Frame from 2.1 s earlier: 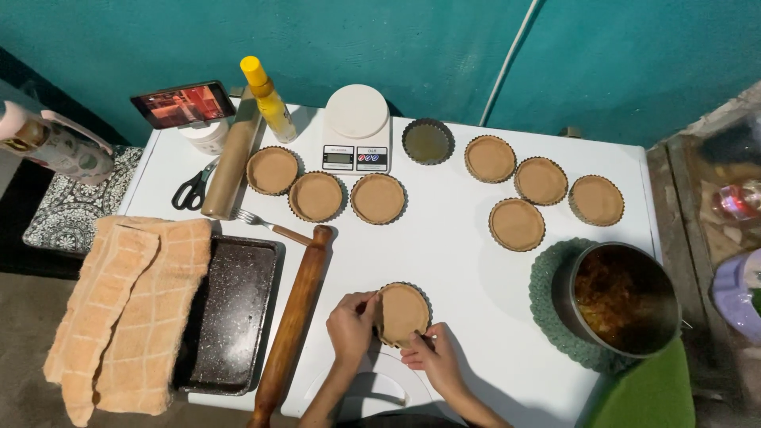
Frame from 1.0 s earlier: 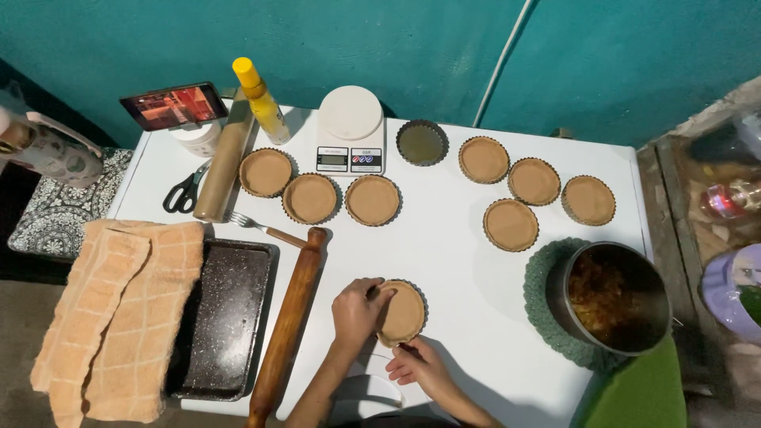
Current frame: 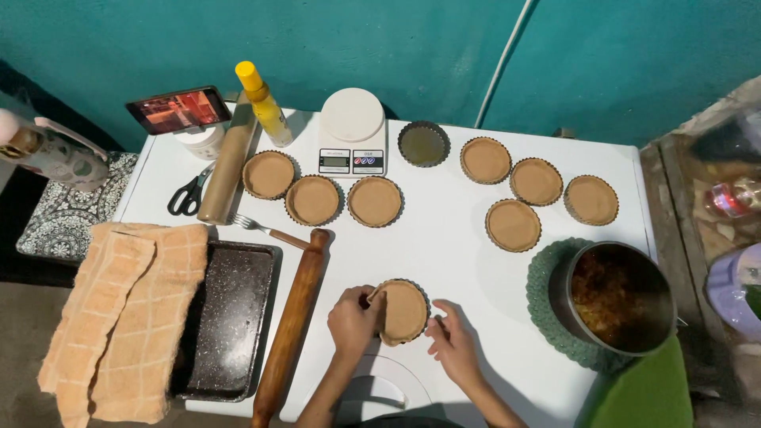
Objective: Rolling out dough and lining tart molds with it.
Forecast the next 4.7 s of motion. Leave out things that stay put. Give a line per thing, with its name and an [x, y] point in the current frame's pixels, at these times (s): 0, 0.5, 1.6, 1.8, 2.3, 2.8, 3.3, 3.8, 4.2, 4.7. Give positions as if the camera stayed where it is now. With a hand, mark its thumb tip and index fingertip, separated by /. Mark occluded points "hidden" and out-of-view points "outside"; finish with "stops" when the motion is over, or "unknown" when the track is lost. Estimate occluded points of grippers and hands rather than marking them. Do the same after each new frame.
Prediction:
fluted tart mold lined with dough: [398, 311] [403, 311] [405, 320] [403, 322] [405, 327] stops
left hand: [381, 294]/[370, 293] [390, 284]/[383, 286] [392, 297]/[388, 277] [388, 312]/[370, 287] [387, 302]/[384, 296] [393, 304]/[386, 301] [396, 314]/[387, 300] [390, 310]/[383, 298] [393, 311]/[383, 299] [391, 302]/[387, 298]
right hand: [430, 322]/[433, 312] [423, 328]/[431, 309] [432, 323]/[434, 341] [430, 314]/[440, 309] [426, 316]/[425, 302] [399, 291]/[402, 289] [393, 303]/[393, 298] [389, 302]/[391, 298] [383, 302]/[390, 297] [395, 303]/[394, 294]

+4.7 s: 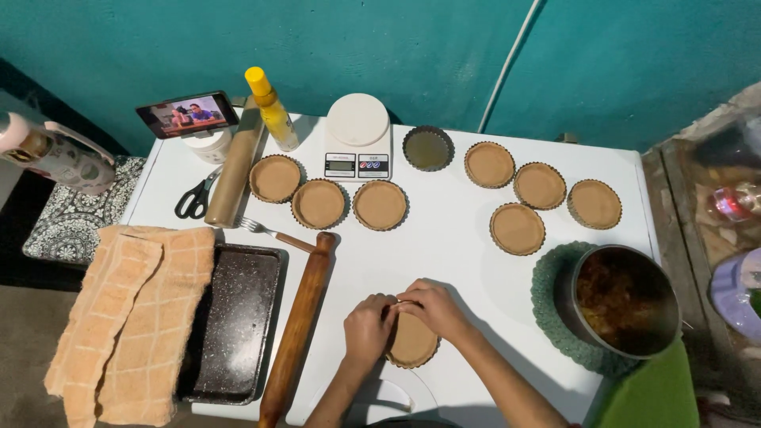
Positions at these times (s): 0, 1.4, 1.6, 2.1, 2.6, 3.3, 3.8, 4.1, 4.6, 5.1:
left hand: [396, 305]/[391, 302] [392, 314]/[393, 303] [390, 311]/[391, 301] [390, 309]/[390, 300] [398, 309]/[392, 303] [398, 325]/[391, 303] [402, 316]/[385, 285] [413, 308]/[413, 283] [412, 319]/[404, 289] [406, 314]/[399, 302]
right hand: [400, 307]/[398, 298] [398, 309]/[404, 303] [406, 307]/[408, 296] [412, 304]/[415, 298] [426, 322]/[432, 308] [435, 330]/[441, 305] [442, 338]/[438, 340] [437, 343]/[436, 350] [438, 344]/[438, 351] [417, 368]/[417, 382]

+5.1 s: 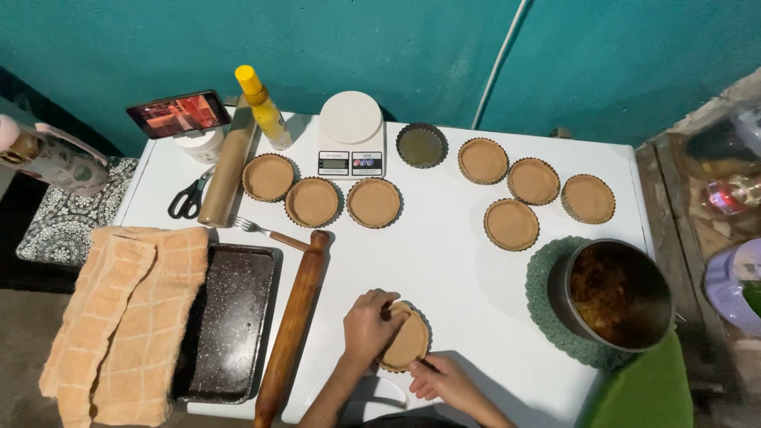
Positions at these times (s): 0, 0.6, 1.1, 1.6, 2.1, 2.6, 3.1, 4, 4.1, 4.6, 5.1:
left hand: [402, 308]/[395, 297] [413, 308]/[401, 305] [401, 315]/[398, 302] [397, 314]/[397, 305] [400, 314]/[395, 308] [407, 315]/[403, 304] [403, 316]/[394, 294] [397, 321]/[387, 304] [395, 319]/[388, 309] [397, 332]/[391, 304] [407, 352]/[398, 310]
right hand: [414, 362]/[415, 376] [422, 359]/[432, 379] [418, 311]/[417, 297] [408, 313]/[409, 304] [406, 312]/[405, 304] [409, 312]/[410, 307] [415, 314]/[412, 300] [418, 322]/[416, 301] [421, 322]/[415, 301] [428, 328]/[418, 301] [424, 337]/[413, 306]

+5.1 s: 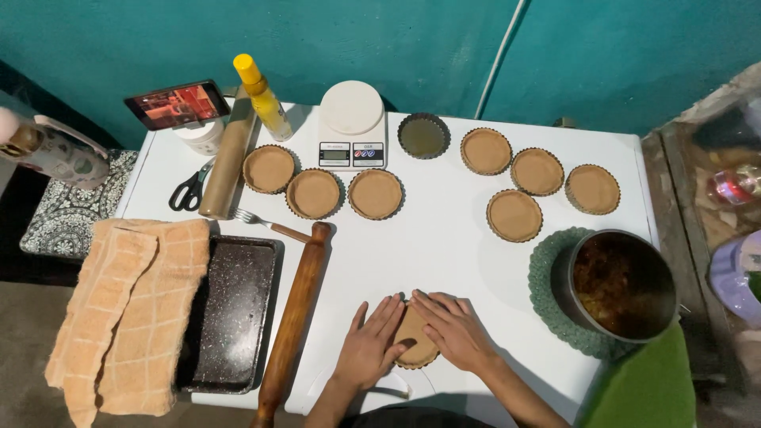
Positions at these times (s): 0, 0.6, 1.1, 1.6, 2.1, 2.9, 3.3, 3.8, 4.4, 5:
fluted tart mold lined with dough: [411, 334] [411, 335] [411, 335] [412, 335] [411, 334] [413, 333] [411, 330] [412, 327] [411, 331] [429, 198]
left hand: [408, 347]/[399, 304] [417, 384]/[373, 292] [414, 373]/[375, 293] [415, 374]/[376, 293] [416, 371]/[375, 293] [416, 373]/[376, 292] [400, 372]/[385, 333] [383, 356]/[392, 343] [397, 362]/[396, 319] [382, 353]/[364, 321]
right hand: [425, 331]/[414, 300] [398, 312]/[403, 298] [398, 313]/[401, 300] [417, 315]/[418, 302] [425, 313]/[426, 306] [434, 353]/[439, 309] [434, 362]/[442, 316] [439, 365]/[450, 321] [405, 374]/[434, 299] [405, 221]/[448, 170]

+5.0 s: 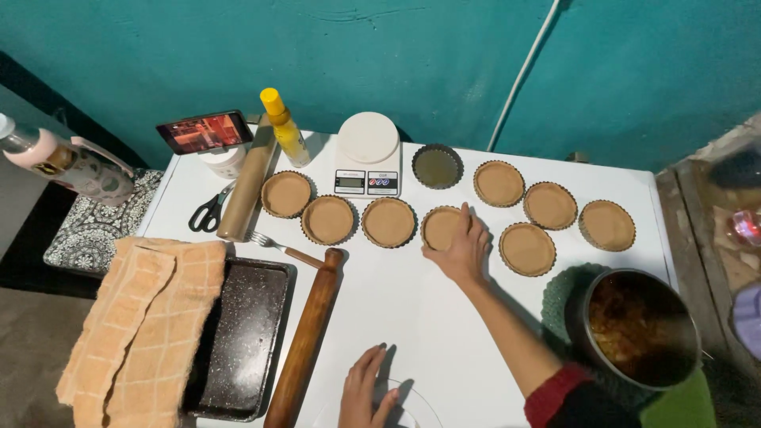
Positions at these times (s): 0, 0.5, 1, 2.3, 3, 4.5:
wooden rolling pin: [304, 350] [304, 350] [304, 350] [304, 350] [304, 350] [322, 350]
piece of brown dough: hidden hidden hidden [259, 313] [418, 330] [428, 332]
left hand: [395, 385]/[379, 351] [302, 346]/[297, 325] [201, 388]/[182, 364] [236, 305]/[253, 305] [429, 328]/[420, 313] [322, 382]/[293, 359]
right hand: [424, 251]/[468, 204] [439, 285]/[466, 254] [438, 365]/[447, 333] [437, 360]/[444, 336] [423, 348]/[422, 315] [436, 361]/[442, 319]

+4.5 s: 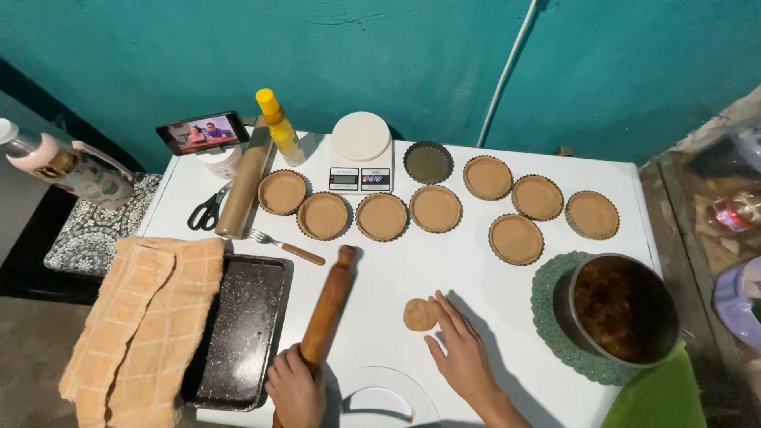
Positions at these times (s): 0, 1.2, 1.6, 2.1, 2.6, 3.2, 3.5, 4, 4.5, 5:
wooden rolling pin: [319, 336] [406, 288] [411, 296] [410, 287] [408, 329] [369, 310] [357, 293] [350, 284] [381, 312] [384, 296]
piece of brown dough: [420, 314] [420, 293] [420, 293] [420, 293] [420, 293] [419, 309] [420, 314] [412, 325] [418, 314] [418, 314]
left hand: [319, 367]/[291, 345] [382, 271]/[373, 249] [390, 276]/[383, 244] [395, 271]/[379, 239] [373, 340]/[380, 305] [358, 351]/[340, 323] [348, 338]/[330, 311] [339, 332]/[320, 302] [360, 338]/[345, 304] [365, 325]/[355, 292]
right hand: [427, 340]/[432, 299] [452, 281]/[461, 252] [453, 297]/[470, 264] [451, 296]/[469, 262] [444, 382]/[474, 335] [437, 301]/[438, 284] [413, 291]/[420, 271] [414, 316]/[417, 311] [465, 344]/[493, 306] [455, 336]/[472, 321]

